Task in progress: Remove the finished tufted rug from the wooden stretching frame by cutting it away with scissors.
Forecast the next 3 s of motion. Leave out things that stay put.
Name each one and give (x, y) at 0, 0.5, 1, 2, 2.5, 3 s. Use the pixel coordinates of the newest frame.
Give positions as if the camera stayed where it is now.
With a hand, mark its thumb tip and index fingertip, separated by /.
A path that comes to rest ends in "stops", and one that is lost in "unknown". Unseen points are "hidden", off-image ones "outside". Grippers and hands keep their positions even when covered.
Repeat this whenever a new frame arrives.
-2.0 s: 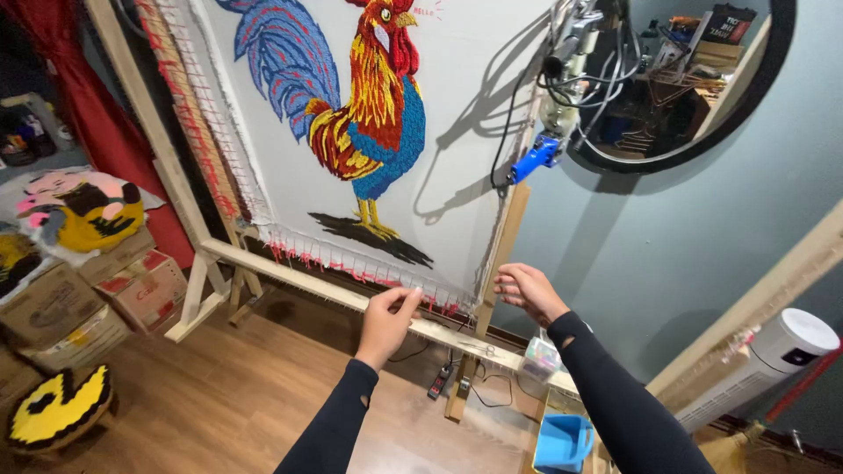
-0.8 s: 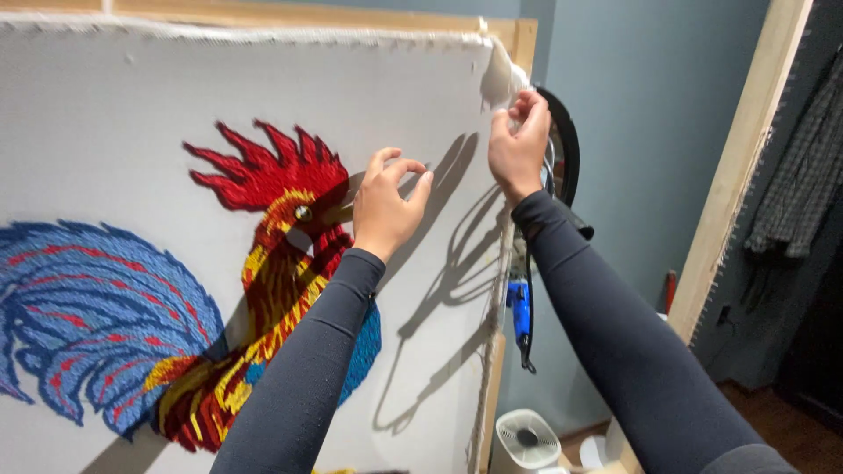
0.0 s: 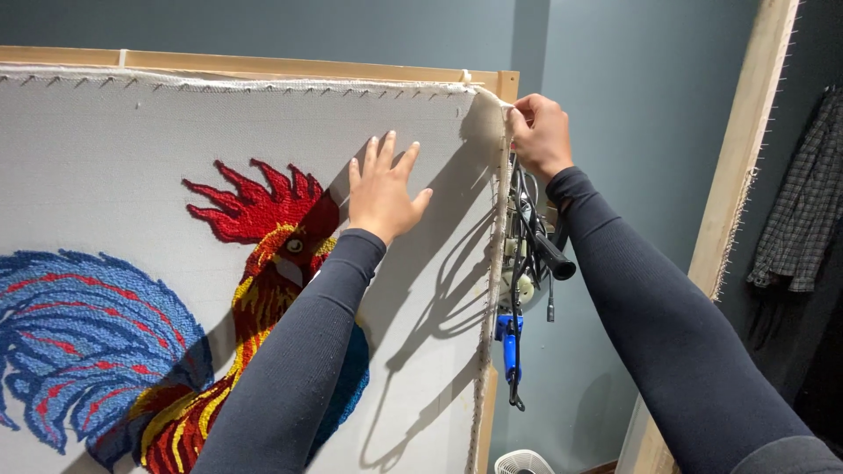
left hand: (426, 194)/(414, 142) (434, 188)/(421, 134) (459, 161)/(449, 102) (483, 147)/(482, 144) (496, 205)/(502, 187) (485, 214)/(488, 204)
right hand: (512, 108)/(511, 113) (510, 110)/(505, 115) (492, 89)/(490, 88) (508, 169)/(511, 168) (508, 196)/(509, 199) (490, 274)/(502, 259)

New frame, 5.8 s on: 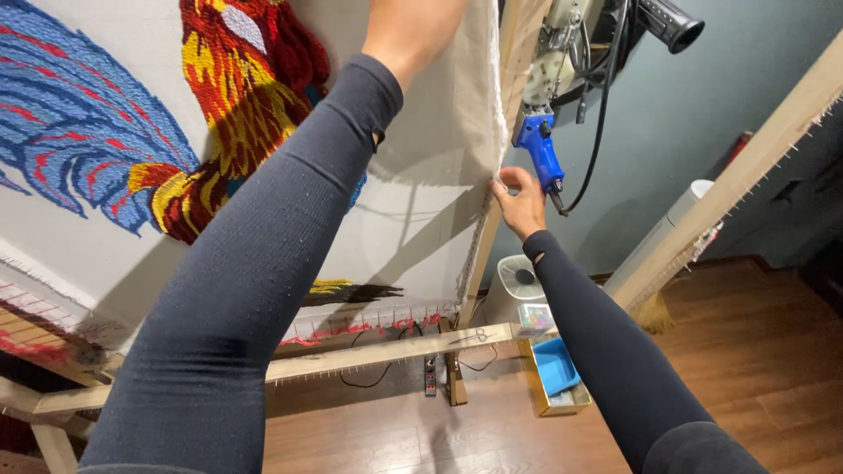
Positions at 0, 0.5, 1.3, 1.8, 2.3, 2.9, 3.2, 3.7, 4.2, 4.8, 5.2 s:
white cloth with tufted rooster rug: (224, 118) (213, 152) (236, 155) (235, 154) (232, 162) (233, 169) (232, 185) (199, 174) (207, 180) (197, 185) (188, 191)
right hand: (492, 183)/(499, 173) (490, 191)/(492, 187) (486, 250)/(486, 243) (486, 242)/(496, 232) (486, 267)/(485, 263) (449, 329)/(447, 327) (437, 328)/(443, 328) (457, 307)/(464, 307) (448, 342)/(456, 341) (463, 326)/(475, 322) (464, 321)/(465, 317)

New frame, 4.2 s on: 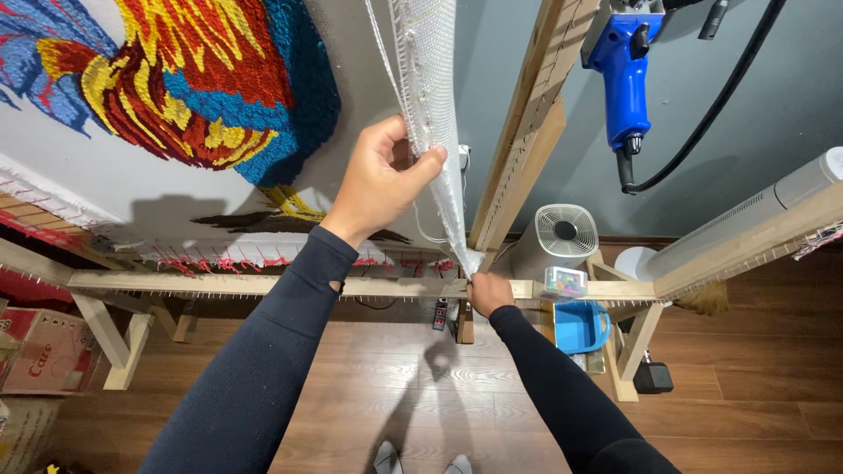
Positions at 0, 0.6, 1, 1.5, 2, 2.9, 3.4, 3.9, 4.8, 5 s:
white cloth with tufted rooster rug: (191, 46) (182, 52) (178, 62) (176, 66) (170, 76) (158, 45) outside outside outside outside
left hand: (442, 153)/(446, 136) (467, 140)/(450, 126) (478, 191)/(456, 185) (437, 180)/(430, 179) (432, 179)/(424, 180) (364, 192)/(363, 178) (387, 194)/(373, 158) (303, 17)/outside outside outside
right hand: (468, 286)/(477, 287) (488, 273)/(502, 270) (490, 267)/(493, 263) (482, 268)/(487, 265) (483, 276)/(487, 277) (445, 268)/(452, 267) (362, 124)/(413, 34) outside outside outside

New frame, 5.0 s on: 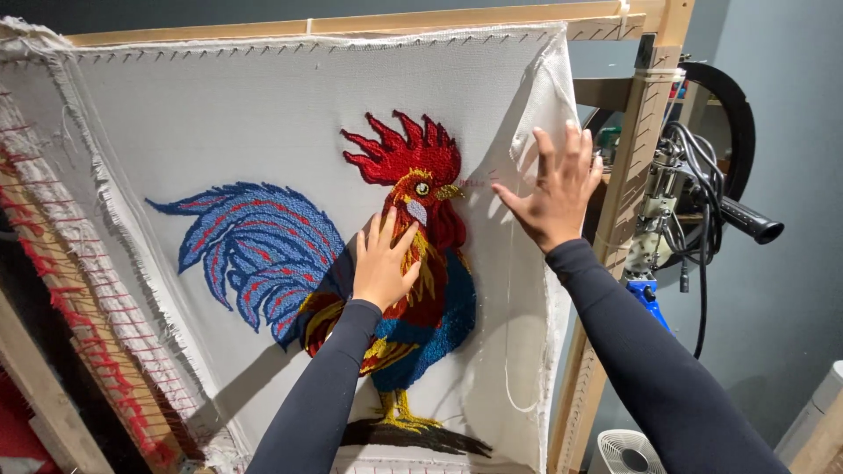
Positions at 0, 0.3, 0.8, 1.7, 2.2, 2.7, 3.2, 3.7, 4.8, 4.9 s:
white cloth with tufted rooster rug: (375, 257) (383, 257) (377, 238) (331, 271) (281, 339) (295, 370) (283, 385) (292, 384) (289, 394) (287, 393)
left hand: (416, 265)/(415, 224) (412, 252)/(409, 210) (469, 168)/(472, 115) (326, 64)/(332, 99) (174, 164)/(183, 190) outside (54, 416)/outside outside (60, 420)/(8, 441) (52, 416)/(9, 433)
right hand: (507, 182)/(545, 132) (567, 135)/(595, 93) (575, 35)/(578, 42) (434, 144)/(416, 155) (181, 394)/(162, 409) outside outside (285, 429)/(314, 376) outside/(288, 423) outside/(286, 425)

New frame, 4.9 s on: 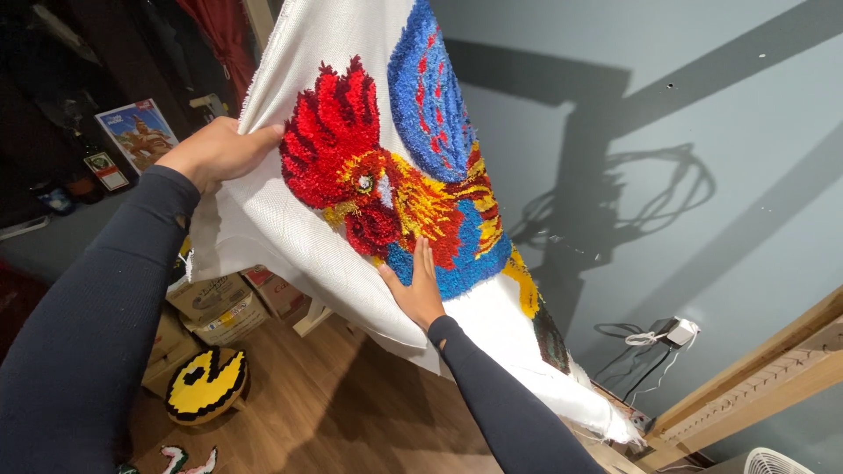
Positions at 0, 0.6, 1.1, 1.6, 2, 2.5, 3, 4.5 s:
white cloth with tufted rooster rug: (432, 208) (431, 212) (434, 213) (444, 212) (449, 197) (431, 197) (437, 196) (391, 250)
left hand: (283, 134)/(263, 139) (271, 137)/(263, 147) (269, 118)/(274, 133) (284, 87)/(297, 103) (298, 73)/(311, 95) (378, 92)/(381, 110) (488, 126)/(481, 112) (339, 88)/(359, 90)
right hand: (382, 267)/(424, 237) (390, 275)/(434, 243) (405, 289)/(453, 262) (409, 290)/(453, 257) (427, 274)/(474, 242) (491, 89)/(489, 91) outside outside

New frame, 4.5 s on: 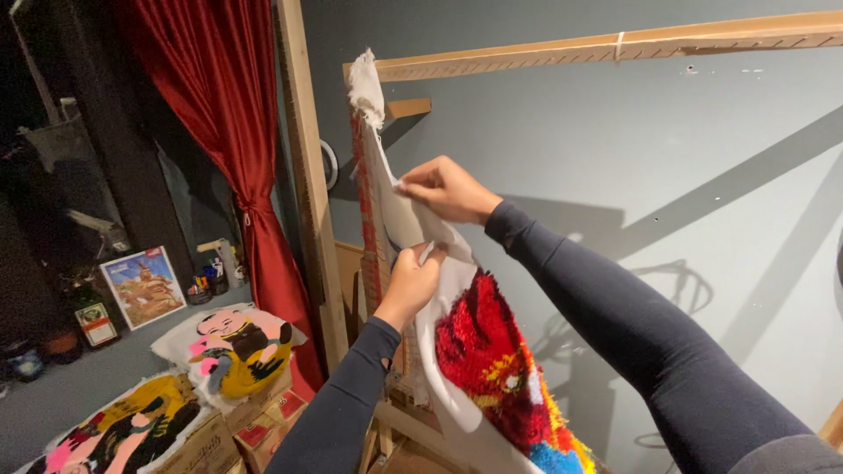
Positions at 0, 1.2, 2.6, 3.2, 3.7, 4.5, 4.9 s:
white cloth with tufted rooster rug: (494, 382) (449, 422) (429, 419) (431, 423) (418, 420) stops
left hand: (443, 249)/(452, 249) (325, 342)/(329, 352) (273, 428)/(263, 431) outside/(291, 466) outside (269, 463)/(260, 463) (266, 466)/(258, 466)
right hand: (400, 189)/(394, 189) (508, 388)/(500, 397) outside outside outside outside outside

